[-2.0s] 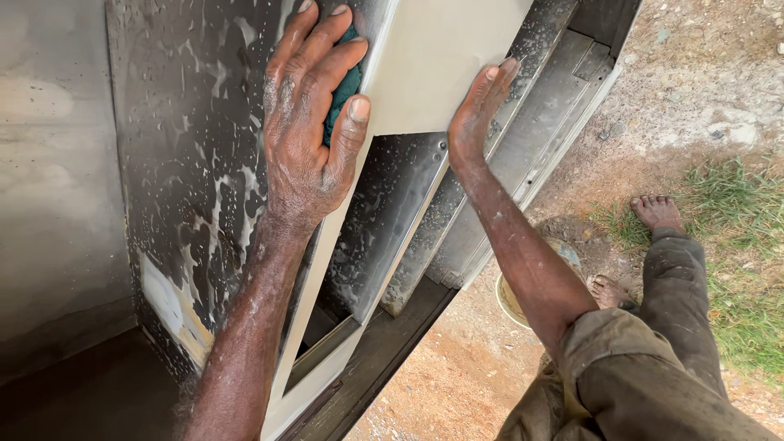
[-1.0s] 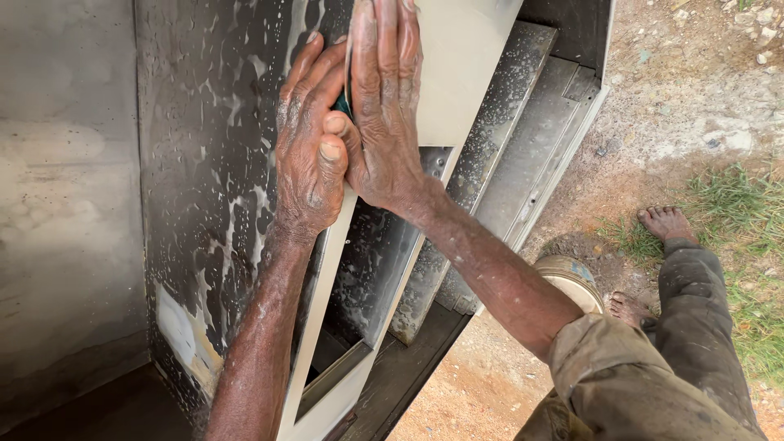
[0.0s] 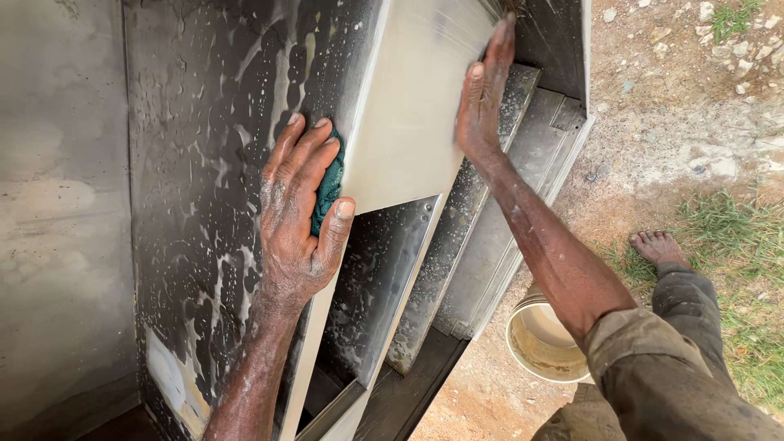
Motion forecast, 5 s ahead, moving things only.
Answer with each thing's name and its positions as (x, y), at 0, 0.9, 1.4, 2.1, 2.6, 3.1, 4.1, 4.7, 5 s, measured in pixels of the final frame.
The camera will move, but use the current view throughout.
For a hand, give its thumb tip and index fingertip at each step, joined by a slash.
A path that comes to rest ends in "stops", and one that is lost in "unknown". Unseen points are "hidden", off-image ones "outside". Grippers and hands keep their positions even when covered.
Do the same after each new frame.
teal cloth: (328, 186) (329, 184) (326, 177) (332, 187) (333, 181) (344, 173) (342, 166) (343, 170) (342, 176)
dark gray sandpaper piece: hidden (499, 42) (481, 61) hidden hidden (375, 134) hidden (374, 17) (400, 70)
left hand: (347, 196)/(333, 145) (346, 195)/(329, 148) (345, 187)/(328, 144) (350, 193)/(336, 147) (352, 193)/(339, 147) (335, 216)/(346, 139) (361, 186)/(346, 133) (360, 187)/(345, 139) (360, 185)/(345, 142)
right hand: (449, 66)/(478, 10) (477, 64)/(500, 24) (464, 80)/(485, 40) (436, 74)/(460, 15) (430, 79)/(466, 21) (388, 201)/(416, 143) (448, 91)/(484, 52) (410, 78)/(432, 19) (464, 55)/(493, 10)

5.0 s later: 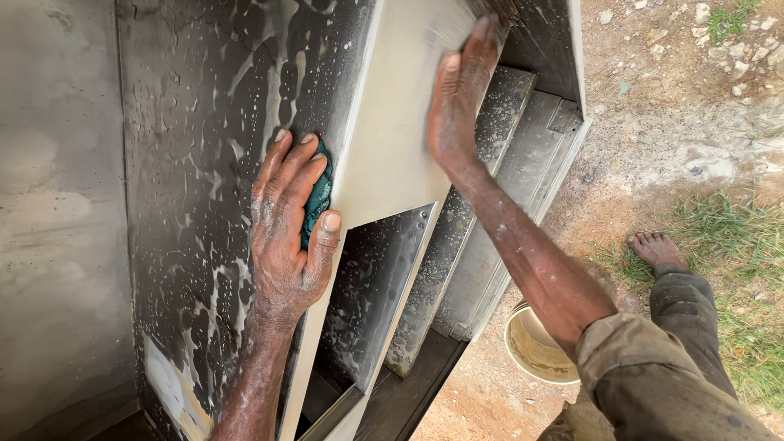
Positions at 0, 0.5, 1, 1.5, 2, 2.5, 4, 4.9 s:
teal cloth: (318, 196) (310, 183) (299, 197) (296, 213) (300, 208) (303, 209) hidden (349, 412)
dark gray sandpaper piece: (386, 77) (422, 145) (448, 195) (467, 146) (505, 77) (508, 67) hidden (563, 292)
left hand: (336, 206)/(323, 159) (329, 204)/(311, 156) (324, 213)/(306, 162) (323, 217)/(300, 174) (327, 220)/(302, 178) (327, 224)/(301, 184) (542, 297)/(540, 298) (373, 408)/(348, 428)
right hand: (451, 64)/(483, 16) (477, 89)/(497, 61) (471, 134)/(463, 140) (473, 121)/(458, 118) (504, 84)/(495, 89) (507, 67)/(494, 71) (535, 293)/(538, 292) (566, 295)/(567, 284)

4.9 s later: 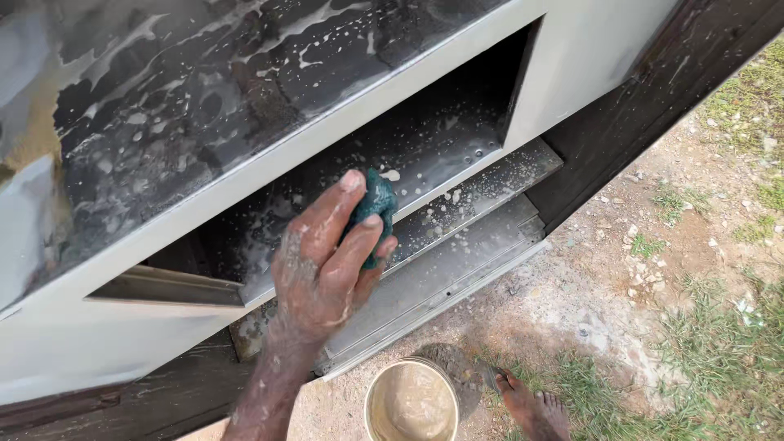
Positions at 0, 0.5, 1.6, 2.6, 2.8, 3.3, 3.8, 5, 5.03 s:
teal cloth: (374, 211) hidden outside hidden hidden hidden (493, 345) (429, 36) (433, 25)
dark gray sandpaper piece: (490, 374) (567, 391) (627, 399) (664, 411) (661, 395) (636, 392) (601, 319) (583, 12) (616, 1)
left hand: (392, 241)/(370, 221) (558, 2)/outside (649, 11)/outside (515, 166)/(542, 159) (530, 112)/(577, 83) (445, 189)/(473, 182) (473, 319)/(484, 308) (451, 22)/(447, 5) (452, 26)/(447, 9)
right hand: (495, 376)/(494, 370) (567, 378)/(561, 370) (620, 375)/(614, 373) (649, 387)/(641, 388) (655, 386)/(644, 391) (642, 381)/(639, 376) (614, 315)/(606, 294) (545, 56)/outside (565, 44)/outside

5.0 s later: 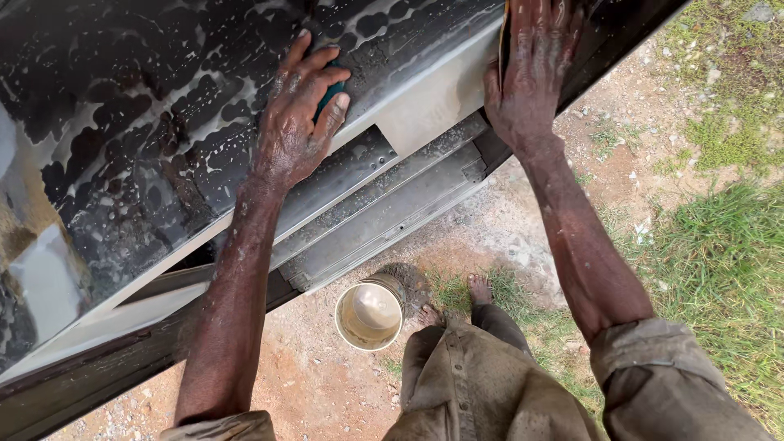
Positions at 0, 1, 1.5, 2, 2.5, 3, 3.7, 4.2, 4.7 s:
teal cloth: (332, 91) (314, 108) (318, 102) (331, 99) (329, 95) (374, 91) (449, 98) (454, 102) (458, 102)
dark gray sandpaper piece: (505, 49) (332, 146) (371, 106) (433, 46) (378, 130) (489, 166) (510, 92) (519, 76) (523, 133)
left hand: (348, 93)/(345, 72) (316, 113)/(315, 91) (330, 101)/(327, 79) (342, 105)/(337, 78) (346, 101)/(340, 74) (394, 90)/(395, 71) (466, 104)/(469, 83) (465, 113)/(466, 86) (469, 112)/(469, 87)
right hand: (468, 76)/(482, 24) (351, 174)/(337, 131) (380, 150)/(374, 98) (411, 114)/(410, 59) (387, 174)/(387, 132) (469, 162)/(494, 140) (484, 104)/(532, 73) (501, 113)/(542, 86) (509, 121)/(526, 111)

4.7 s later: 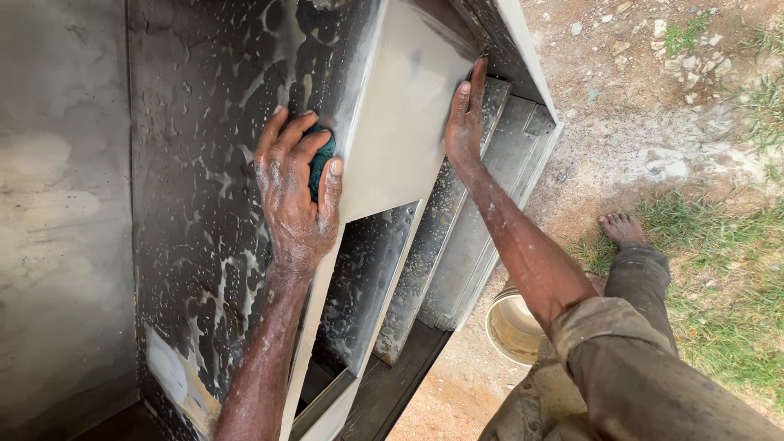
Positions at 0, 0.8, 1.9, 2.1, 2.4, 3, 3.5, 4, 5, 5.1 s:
teal cloth: (321, 159) (324, 151) (320, 160) (321, 157) (320, 154) (322, 145) (319, 143) (326, 146) (315, 165) (325, 150)
dark gray sandpaper piece: (473, 76) (462, 60) (433, 66) (393, 53) (349, 51) (449, 66) (423, 117) (397, 166) hidden hidden
left hand: (336, 160)/(324, 136) (344, 158)/(331, 136) (332, 158)/(322, 136) (333, 158)/(321, 134) (333, 157)/(323, 134) (331, 153)/(324, 129) (318, 156)/(321, 129) (317, 157)/(328, 128) (301, 153)/(320, 132) (303, 152)/(322, 129)
right hand: (443, 81)/(464, 48) (443, 78)/(465, 49) (406, 100)/(423, 45) (399, 103)/(411, 48) (395, 101)/(408, 42) (419, 95)/(446, 50) (411, 143)/(438, 119) (381, 191)/(409, 150) (333, 141)/(341, 95) (342, 141)/(356, 96)

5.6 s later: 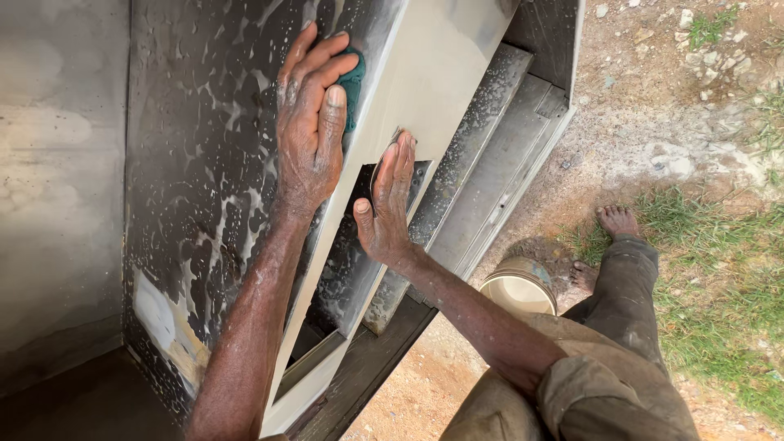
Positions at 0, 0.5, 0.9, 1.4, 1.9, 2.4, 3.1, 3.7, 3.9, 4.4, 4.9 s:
teal cloth: (350, 83) (360, 78) (365, 66) (361, 53) (354, 63) (359, 56) (359, 60) (367, 59) (366, 52) (355, 69) (356, 66)
dark gray sandpaper piece: (381, 169) (408, 154) (426, 144) (445, 133) (438, 51) (433, 11) outside (521, 8) outside (376, 104) (445, 115)
left hand: (338, 85)/(354, 59) (352, 86)/(362, 57) (361, 86)/(366, 56) (364, 72)/(367, 39) (356, 69)/(359, 39) (349, 72)/(362, 46) (346, 70)/(363, 47) (361, 66)/(370, 39) (360, 63)/(370, 36) (340, 78)/(360, 41) (351, 87)/(359, 51)
right hand: (373, 163)/(403, 113) (476, 62)/(494, 30) (486, 63)/(503, 40) (449, 124)/(475, 90) (413, 104)/(444, 43) (375, 91)/(403, 22) (424, 24)/outside (491, 4)/outside (440, 18)/outside (390, 149)/(425, 91) (410, 145)/(441, 106)

